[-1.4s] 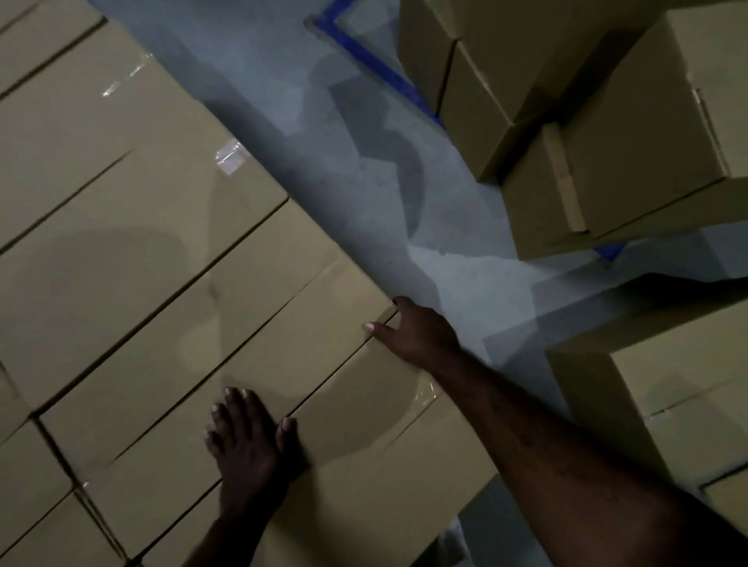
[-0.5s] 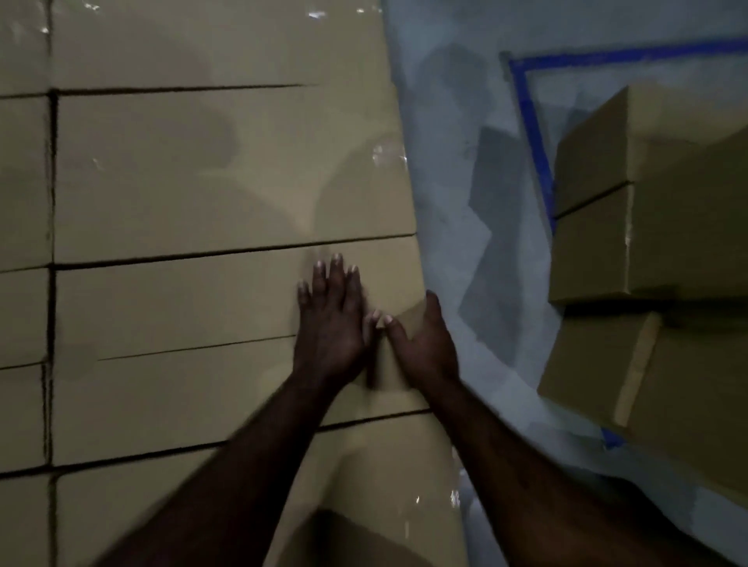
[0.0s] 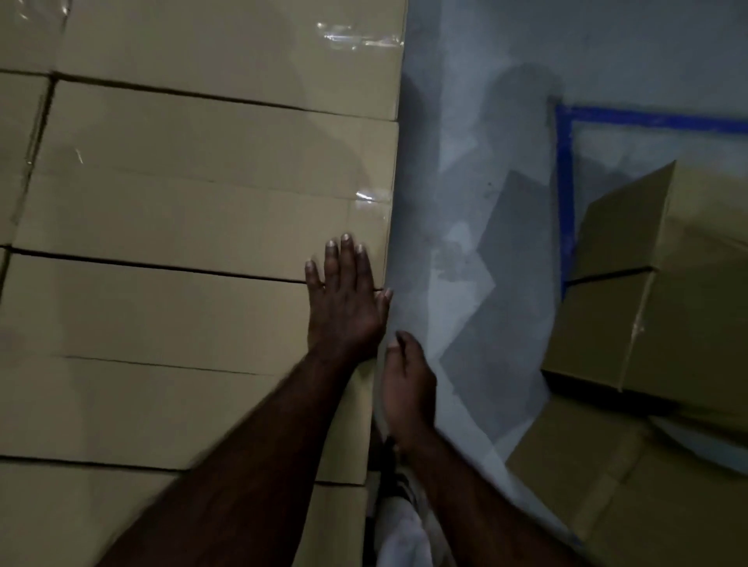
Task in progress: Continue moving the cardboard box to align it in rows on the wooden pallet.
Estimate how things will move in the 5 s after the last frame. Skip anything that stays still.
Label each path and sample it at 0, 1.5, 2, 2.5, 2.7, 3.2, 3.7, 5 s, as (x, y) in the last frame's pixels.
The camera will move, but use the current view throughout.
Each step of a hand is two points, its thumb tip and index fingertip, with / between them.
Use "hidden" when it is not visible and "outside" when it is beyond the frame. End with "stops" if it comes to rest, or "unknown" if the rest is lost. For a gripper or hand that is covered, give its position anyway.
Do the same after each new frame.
left hand: (384, 292)/(355, 252) outside unknown
right hand: (395, 344)/(397, 333) (393, 28)/(426, 31) unknown

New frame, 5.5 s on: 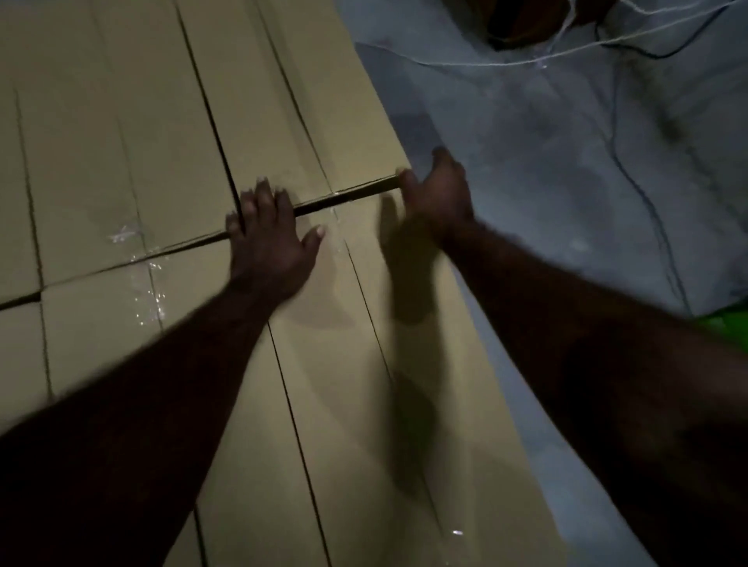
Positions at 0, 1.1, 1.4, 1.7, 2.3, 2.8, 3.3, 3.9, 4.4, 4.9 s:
taped cardboard box: (286, 82) (303, 106) (304, 107) (302, 108) (298, 89) stops
left hand: (318, 226)/(278, 189) (299, 210)/(257, 189) (299, 213)/(251, 190) (301, 213)/(252, 193) (292, 210)/(259, 187) (292, 216)/(261, 190) (255, 225)/(230, 200) unknown
right hand: (400, 166)/(433, 149) (378, 159)/(392, 165) (375, 162)/(388, 169) (371, 160)/(387, 167) (349, 180)/(362, 144) (323, 196)/(336, 154) (277, 214)/(298, 189) unknown

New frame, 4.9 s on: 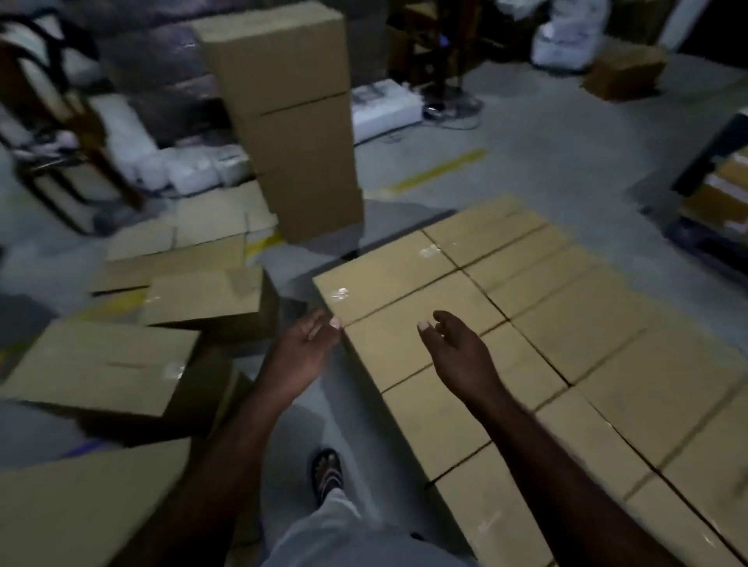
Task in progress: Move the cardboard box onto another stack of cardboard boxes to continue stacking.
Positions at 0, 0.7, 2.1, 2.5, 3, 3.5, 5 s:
taped cardboard box: (105, 372) (105, 372) (94, 339) (78, 273) (143, 223) (305, 295) outside
left hand: (337, 317)/(336, 316) (53, 333)/(65, 340) (72, 355)/(72, 380) (43, 275)/(35, 314) (128, 228)/(107, 215) (289, 296)/(278, 248) outside
right hand: (424, 321)/(434, 309) (144, 273)/(163, 268) (120, 322)/(136, 313) (109, 265)/(141, 250) (189, 219)/(224, 196) (346, 305)/(398, 281) outside

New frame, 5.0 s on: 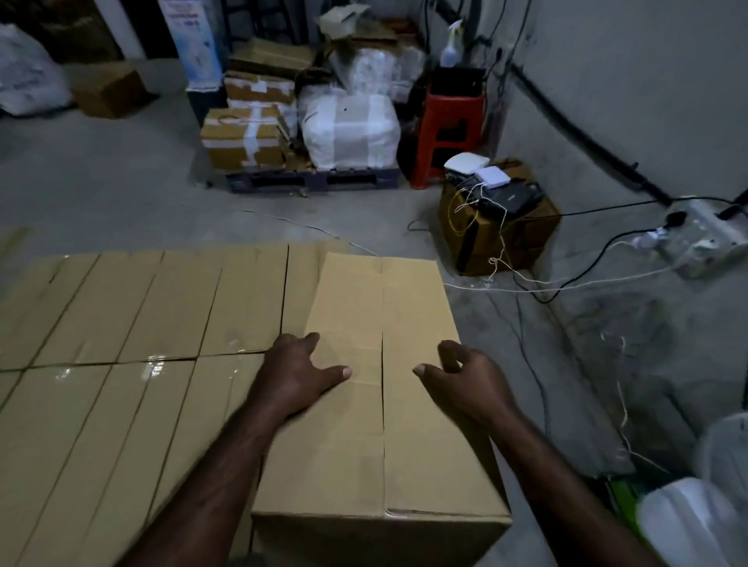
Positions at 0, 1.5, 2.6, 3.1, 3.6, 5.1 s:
taped cardboard box: (383, 392) (318, 217) (310, 220) (316, 231) (314, 237) (315, 254)
left hand: (349, 369)/(314, 334) (299, 226)/(278, 214) (328, 259)/(306, 274) (324, 264)/(341, 291) (328, 280)/(342, 307) (355, 320)/(342, 328)
right hand: (419, 363)/(442, 359) (342, 218)/(346, 210) (310, 253)/(294, 259) (287, 275)/(270, 281) (289, 289)/(268, 301) (354, 299)/(350, 314)

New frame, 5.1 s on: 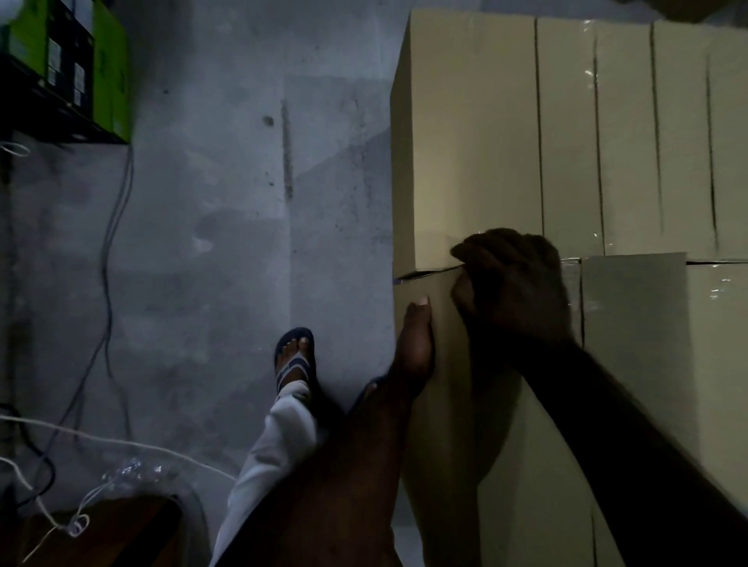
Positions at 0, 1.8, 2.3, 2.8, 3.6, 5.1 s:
taped cardboard box: (573, 444) (581, 415) (599, 384) (574, 337) (561, 329) (506, 341)
left hand: (428, 295)/(443, 301) (430, 392)/(436, 391) unknown
right hand: (464, 279)/(461, 256) (465, 376)/(502, 318) (439, 500)/(452, 453) outside/(436, 540) outside outside

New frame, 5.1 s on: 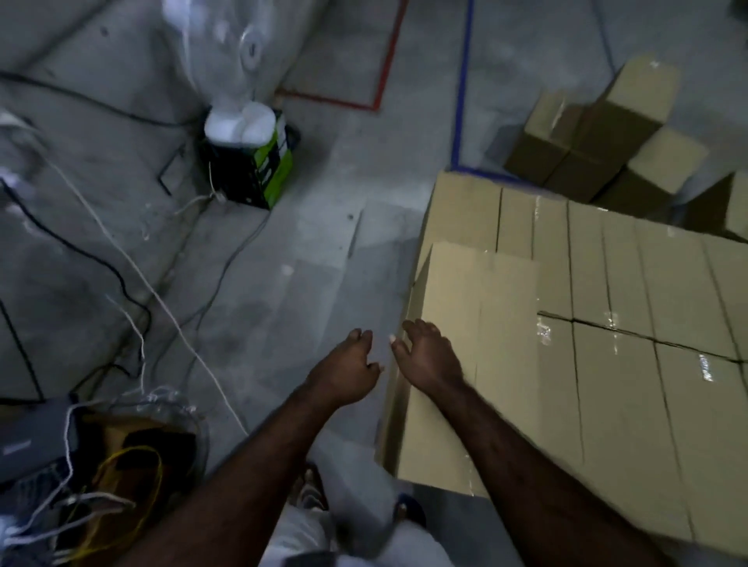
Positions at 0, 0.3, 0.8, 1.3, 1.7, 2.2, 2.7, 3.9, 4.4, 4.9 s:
taped cardboard box: (631, 108) (631, 108) (631, 108) (631, 108) (631, 108) (631, 108) (631, 108) (634, 97) (719, 63) outside
left hand: (380, 360)/(369, 334) (354, 285)/(342, 250) (375, 143)/(368, 130) (425, 40)/(424, 39) outside outside outside (644, 75)/(635, 79) (746, 19)/(715, 31) outside
right hand: (392, 336)/(404, 327) (377, 264)/(395, 265) (420, 142)/(431, 147) (474, 53)/(485, 63) (489, 9)/(500, 27) outside outside (672, 88)/(669, 107) outside outside

